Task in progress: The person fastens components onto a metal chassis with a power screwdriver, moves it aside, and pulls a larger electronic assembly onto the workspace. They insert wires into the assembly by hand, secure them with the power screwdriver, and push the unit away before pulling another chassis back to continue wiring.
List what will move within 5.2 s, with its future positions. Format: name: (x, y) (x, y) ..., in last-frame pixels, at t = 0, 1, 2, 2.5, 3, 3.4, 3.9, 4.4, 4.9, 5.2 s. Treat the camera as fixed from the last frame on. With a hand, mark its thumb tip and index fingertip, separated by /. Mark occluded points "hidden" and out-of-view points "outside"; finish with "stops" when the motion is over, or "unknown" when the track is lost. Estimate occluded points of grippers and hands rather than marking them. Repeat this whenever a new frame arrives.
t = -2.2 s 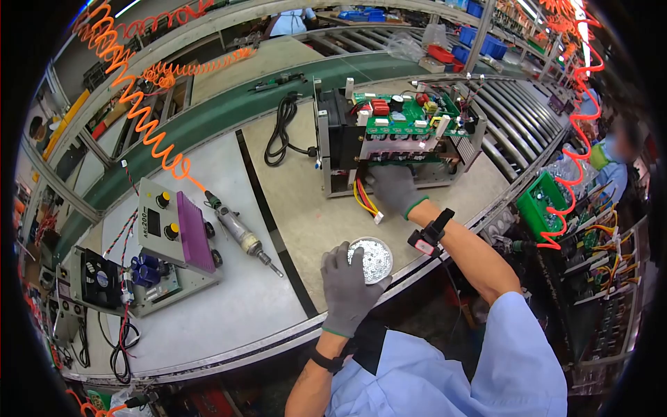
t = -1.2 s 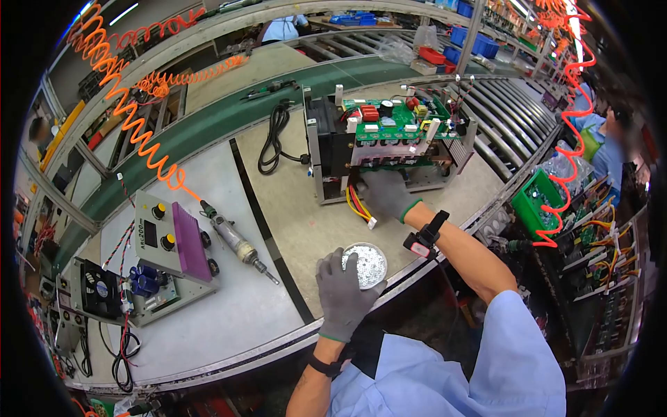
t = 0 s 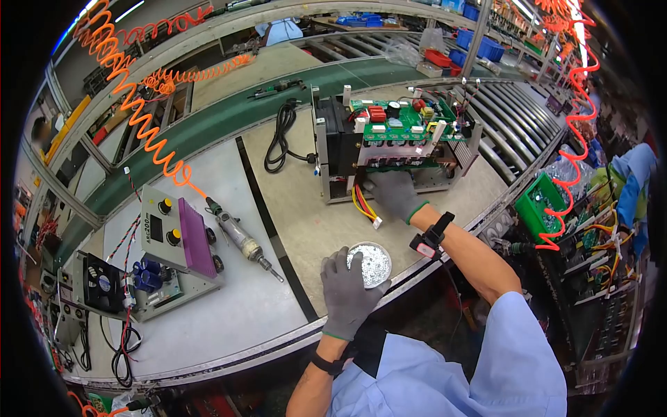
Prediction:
silver pneumatic screwdriver: (241, 238) (241, 238) (241, 238) (241, 238) (242, 238) (238, 236) (340, 184) (406, 139) (401, 153) (403, 157)
right hand: (369, 186)/(371, 182) (377, 195)/(368, 183) (379, 195)/(372, 184) (379, 196)/(376, 189) (232, 250)/(236, 215) (230, 244)/(238, 239) (320, 197)/(306, 176) (377, 144)/(385, 138) (373, 152)/(385, 147) (374, 155)/(386, 142)

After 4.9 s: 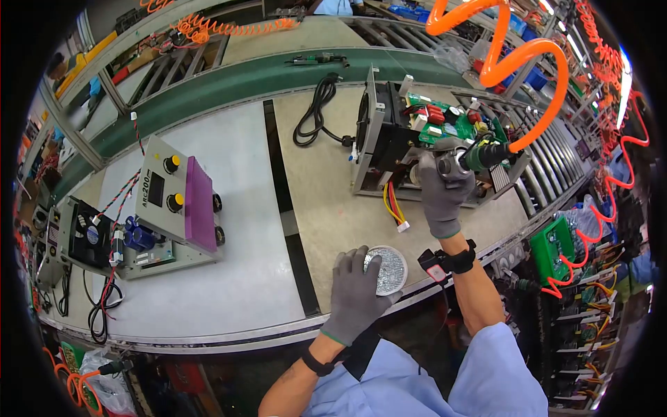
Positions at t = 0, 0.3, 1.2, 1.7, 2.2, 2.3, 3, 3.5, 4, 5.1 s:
small round dish of screws: (384, 270) (383, 269) (384, 271) (387, 272) (389, 267) (389, 266) (387, 271) (359, 290) (243, 294) (218, 321)
silver pneumatic screwdriver: (450, 165) (452, 169) (449, 152) (508, 180) (503, 182) (501, 178) (493, 168) (431, 146) (275, 32) (261, 16)
beige pallet board: (386, 205) (386, 205) (386, 205) (386, 205) (386, 205) (386, 205) (386, 205) (386, 205) (386, 205) (371, 194)
left hand: (395, 292)/(379, 259) (394, 292)/(379, 259) (392, 292)/(379, 258) (394, 290)/(379, 258) (394, 287)/(379, 255) (394, 287)/(379, 255) (394, 291)/(378, 256) (373, 300)/(349, 268) (271, 308)/(230, 281) (249, 324)/(201, 305)
right hand: (424, 156)/(437, 154) (423, 159)/(440, 149) (423, 148)/(442, 138) (489, 167)/(508, 160) (483, 171)/(502, 164) (480, 166)/(499, 160) (476, 159)/(490, 157) (401, 121)/(404, 114) (250, 15)/(262, 17) (303, 200)/(298, 182)

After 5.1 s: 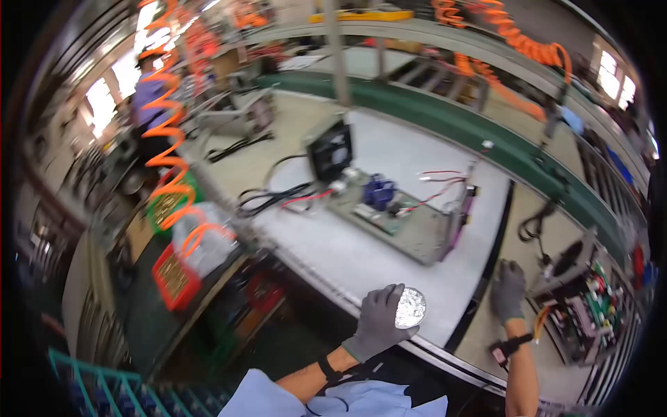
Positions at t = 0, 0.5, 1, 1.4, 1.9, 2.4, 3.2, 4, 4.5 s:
small round dish of screws: (406, 308) (217, 313) (164, 312) (167, 313) stops
metal chassis with green circuit boards: (582, 300) (578, 299) (607, 313) hidden hidden hidden hidden hidden hidden
beige pallet board: (537, 308) (539, 313) (587, 306) hidden hidden hidden hidden hidden hidden
white pallet board: (396, 214) (396, 214) (396, 214) (396, 214) (385, 213) (431, 239) (469, 255) (462, 261) (462, 261)
chassis with fan and purple panel: (388, 204) (388, 204) (388, 204) (388, 204) (388, 208) (450, 242) (499, 284) (488, 281) (502, 287)
black power cord with plug: (273, 194) (273, 194) (273, 194) (273, 194) (273, 194) (273, 194) (273, 194) (273, 194) (382, 255)
left hand: (412, 324)/(399, 287) (232, 320)/(200, 307) (172, 312)/(151, 312) (166, 311)/(147, 311) (269, 302)/(255, 285) (408, 288)/(410, 263) (460, 322)/(463, 301) (413, 341)/(422, 330) (394, 227)/(393, 212)
right hand: (498, 276)/(504, 262) (501, 285)/(514, 266) (567, 326)/(582, 313) (529, 319)/(534, 305) (388, 302)/(393, 276) (450, 341)/(455, 315) (500, 288)/(503, 271) (465, 254)/(459, 247) (483, 245)/(482, 242)

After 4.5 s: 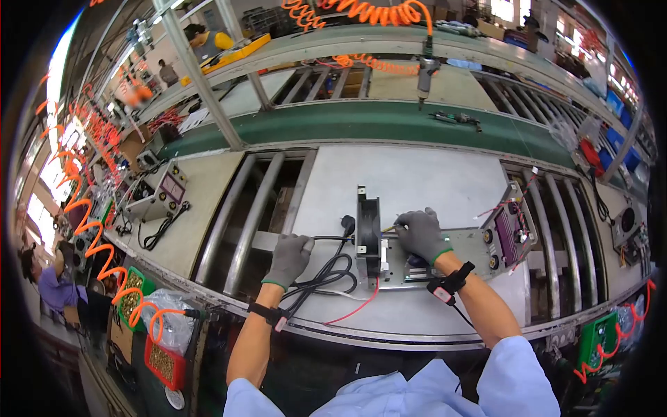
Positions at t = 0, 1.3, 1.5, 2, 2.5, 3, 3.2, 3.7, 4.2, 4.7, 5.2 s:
black power cord with plug: (321, 271) (338, 283) (345, 248) (359, 179) (355, 205) stops
yellow-green wire: (390, 228) (436, 217) (440, 218) (449, 221) (463, 235) (448, 250) (443, 249) (431, 267) stops
thin brown wire with terminal: hidden hidden hidden hidden hidden hidden hidden (432, 269) (421, 292) stops
left hand: (311, 247)/(305, 233) (331, 295)/(317, 285) (316, 240)/(308, 226) (327, 230)/(324, 220) (364, 266)/(355, 243) (378, 296)/(365, 270) (369, 294)/(356, 269) (407, 306)/(407, 292) (420, 273)/(425, 282) stops
right hand: (397, 227)/(396, 224) (445, 205)/(442, 201) (443, 205)/(441, 200) (466, 201)/(465, 199) (488, 234)/(487, 227) (482, 249)/(480, 239) (475, 261)/(473, 253) (434, 280)/(432, 284) (428, 299)/(418, 308) (421, 301)/(426, 311) (420, 303)/(422, 312)

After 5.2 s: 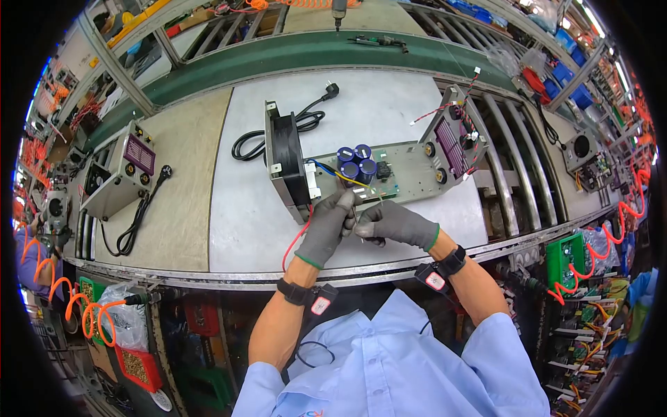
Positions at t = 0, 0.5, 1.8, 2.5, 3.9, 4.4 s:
yellow-green wire: (357, 183) (357, 183) (362, 189) (362, 186) (360, 192) (336, 168)
thin brown wire with terminal: (352, 214) (359, 221) (349, 196) (355, 194) (355, 200) (350, 197)
left hand: (351, 193)/(358, 204) (359, 201)/(362, 215) (352, 204)/(353, 191) (348, 198)/(349, 183) (346, 204)/(348, 189) (348, 215)/(342, 196)
right hand: (356, 228)/(362, 239) (361, 229)/(365, 243) (391, 201)/(387, 199) (375, 192)/(364, 184) (376, 198)/(367, 192) (345, 154)/(345, 146)

